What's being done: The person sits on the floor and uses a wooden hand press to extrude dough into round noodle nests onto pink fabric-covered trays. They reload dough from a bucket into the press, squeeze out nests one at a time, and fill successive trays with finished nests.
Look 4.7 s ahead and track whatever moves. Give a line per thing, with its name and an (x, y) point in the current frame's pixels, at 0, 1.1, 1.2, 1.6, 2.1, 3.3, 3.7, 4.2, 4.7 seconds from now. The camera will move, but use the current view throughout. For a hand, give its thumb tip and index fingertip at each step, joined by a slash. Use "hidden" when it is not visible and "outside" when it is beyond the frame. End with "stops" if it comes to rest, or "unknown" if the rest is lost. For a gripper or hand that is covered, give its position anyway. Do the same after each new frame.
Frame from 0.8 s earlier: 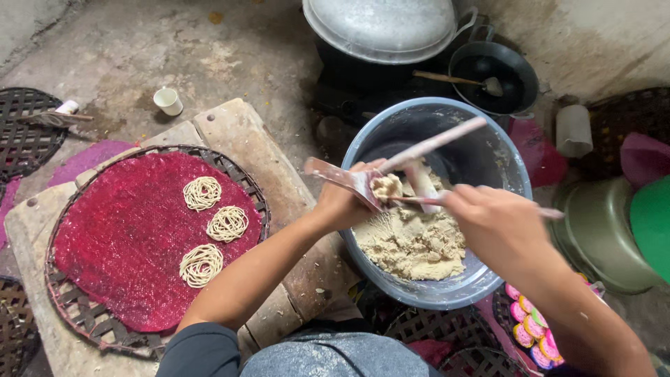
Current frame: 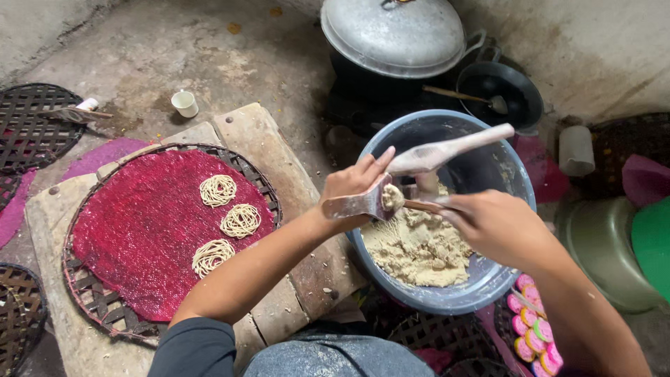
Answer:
wooden press base with dough barrel: (375, 200) (120, 263) (103, 273) (113, 291) (44, 257) (93, 260) (117, 231) (126, 212) (159, 184)
wooden press handle with white plunger: (431, 156) (224, 178) (179, 202) (77, 276) (114, 201) (103, 235) (139, 207) (151, 194) (189, 162)
thin wooden dough spatula: (438, 208) hidden hidden hidden (278, 218) stops
left hand: (390, 195)/(384, 143) (160, 258)/(138, 235) (136, 263)/(113, 245) (138, 283)/(119, 262) (24, 289)/(23, 223) outside outside/(40, 214) (105, 251)/(114, 236) (169, 292)/(164, 272)
right hand: (446, 222)/(440, 211) (202, 193)/(185, 130) (166, 221)/(148, 155) (80, 298)/(23, 288) (116, 201)/(138, 212) (136, 227)/(171, 238) (155, 207)/(177, 208) (163, 201)/(177, 204) (209, 185)/(223, 202)

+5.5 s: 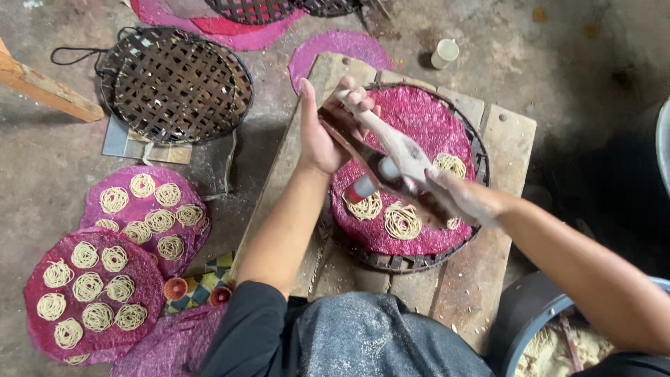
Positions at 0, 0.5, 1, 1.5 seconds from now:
wooden press base with dough barrel: (385, 173) (376, 144) (378, 138) (385, 124)
wooden press handle with white plunger: (408, 157) (390, 129) (392, 123) (401, 115)
left hand: (300, 81)/(348, 83) (291, 68)/(321, 80) (294, 64)/(323, 79) (347, 93)/(368, 111)
right hand: (432, 168)/(413, 200) (409, 146)/(418, 174) (411, 137)/(426, 167) (419, 131)/(416, 133)

